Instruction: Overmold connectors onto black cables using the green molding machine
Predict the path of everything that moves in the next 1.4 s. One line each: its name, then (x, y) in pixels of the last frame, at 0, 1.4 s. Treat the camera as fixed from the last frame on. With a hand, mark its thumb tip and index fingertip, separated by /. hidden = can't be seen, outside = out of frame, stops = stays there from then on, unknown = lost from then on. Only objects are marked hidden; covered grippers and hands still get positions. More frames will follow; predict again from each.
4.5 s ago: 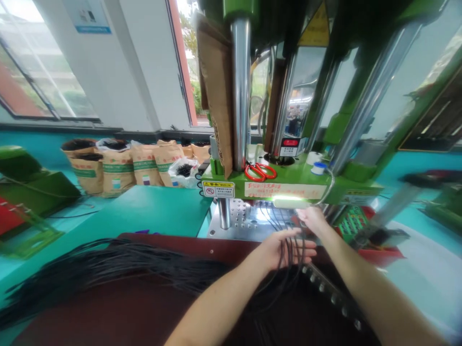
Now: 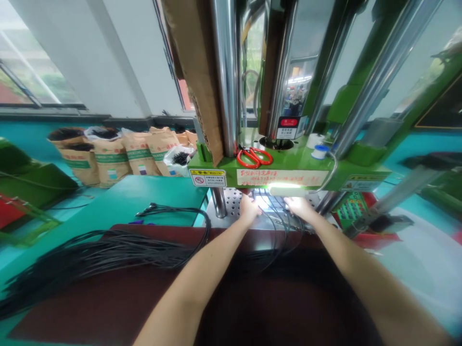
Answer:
left hand: (258, 199)/(253, 193) (263, 197)/(264, 194)
right hand: (286, 198)/(287, 208) (280, 194)/(276, 195)

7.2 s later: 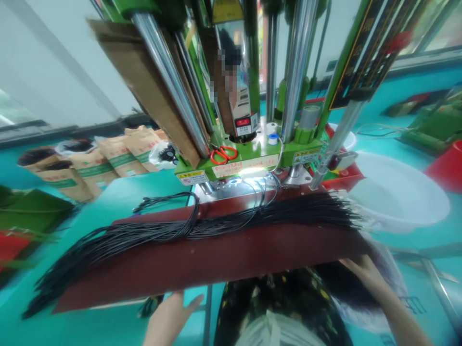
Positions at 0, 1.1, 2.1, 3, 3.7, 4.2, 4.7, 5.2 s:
bunch of black cables: hidden (282, 199) (302, 290) (290, 258) (281, 257) (299, 267) (298, 270) (294, 265)
metal connector fixture bar: hidden hidden hidden hidden (294, 201) (313, 212) stops
left hand: (200, 293)/(192, 289) (283, 206)/(278, 206) (324, 276)/(317, 280) (296, 225)/(295, 233) (286, 222)/(282, 229) (329, 238)/(315, 241) (329, 240)/(314, 242) (298, 218)/(298, 226)
right hand: (339, 254)/(341, 245) (360, 275)/(346, 262) (309, 254)/(288, 232) (289, 204)/(277, 198) (308, 212)/(307, 214) (327, 222)/(314, 225) (324, 226)/(312, 219) (325, 224)/(315, 214)

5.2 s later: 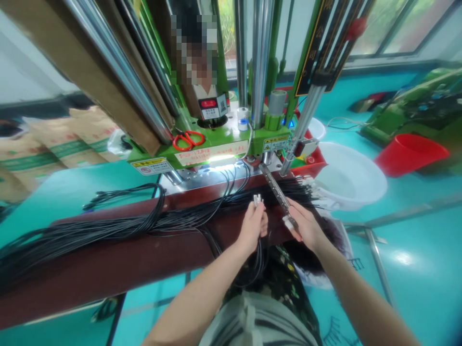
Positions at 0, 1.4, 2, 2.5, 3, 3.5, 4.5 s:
left hand: (265, 202)/(265, 209) (270, 210)/(266, 221) (271, 212)/(267, 222) (269, 214)/(266, 223) (269, 214)/(265, 224) (255, 205)/(262, 210) (264, 202)/(255, 209)

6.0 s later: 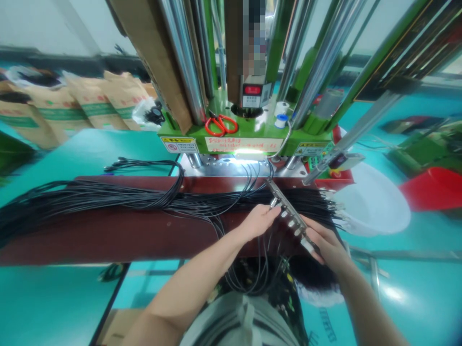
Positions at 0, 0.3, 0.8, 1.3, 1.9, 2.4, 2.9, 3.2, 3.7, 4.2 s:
bunch of black cables: (268, 248) (264, 248) (259, 248) (256, 250) (255, 257) (237, 239) (233, 211) stops
metal connector fixture bar: (290, 211) (288, 212) (288, 213) (284, 212) (296, 199) (257, 181) (257, 181) (253, 181) stops
metal connector fixture bar: hidden hidden hidden hidden hidden hidden hidden (249, 151) (244, 148) (240, 145)
left hand: (281, 205)/(269, 224) (280, 205)/(268, 224) (272, 197)/(263, 214) (271, 196)/(261, 212) (265, 226)/(263, 230) (241, 221)/(240, 228) (229, 177)/(228, 184) stops
right hand: (305, 227)/(296, 215) (301, 230)/(292, 216) (304, 229)/(293, 216) (299, 233)/(291, 216) (314, 217)/(310, 209) (276, 183)/(273, 183) (286, 175)/(281, 174) (278, 157)/(271, 155) unknown

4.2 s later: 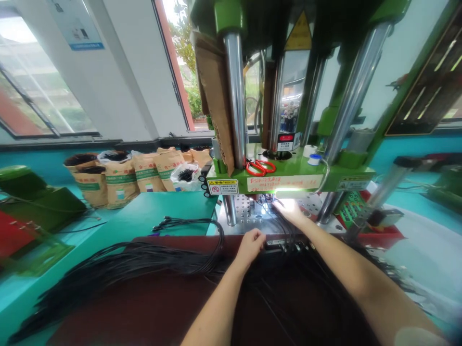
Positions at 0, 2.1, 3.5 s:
bunch of black cables: (287, 229) (311, 244) (207, 223)
metal connector fixture bar: (271, 203) (283, 208) (289, 227)
left hand: (264, 235)/(263, 242) (305, 221)/(315, 224) (190, 216)/(187, 216)
right hand: (274, 202)/(272, 202) (299, 191)/(295, 196) (328, 235)/(319, 230)

